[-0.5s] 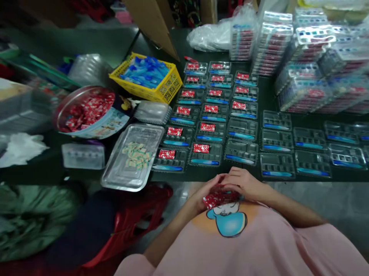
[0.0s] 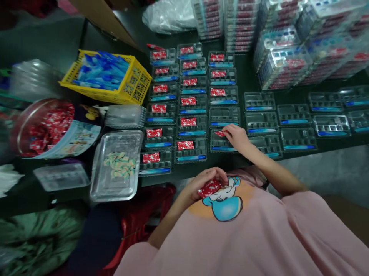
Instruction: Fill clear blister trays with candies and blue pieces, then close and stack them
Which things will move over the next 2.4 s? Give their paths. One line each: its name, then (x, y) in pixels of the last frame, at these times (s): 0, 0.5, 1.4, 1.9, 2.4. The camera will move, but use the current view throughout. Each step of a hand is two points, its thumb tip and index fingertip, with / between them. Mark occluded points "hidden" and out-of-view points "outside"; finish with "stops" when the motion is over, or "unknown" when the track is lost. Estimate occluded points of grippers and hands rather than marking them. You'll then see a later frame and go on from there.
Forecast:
red wrapped candy: hidden hidden (252, 177) (255, 142) (266, 136)
handful of red wrapped candies: (210, 188) (199, 195) (209, 203) (219, 163) (238, 140)
left hand: (216, 170)/(224, 178) (196, 187)/(206, 194) (208, 207)/(210, 202) (224, 153)/(223, 152) (231, 127)/(241, 131)
right hand: (224, 132)/(222, 134) (241, 172)/(238, 176) (250, 176)/(248, 174) (257, 137)/(255, 141) (239, 146)/(238, 137)

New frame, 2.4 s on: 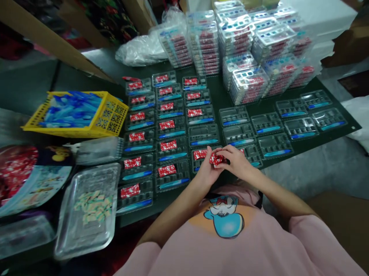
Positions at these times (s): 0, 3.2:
left hand: (210, 147)/(219, 150) outside

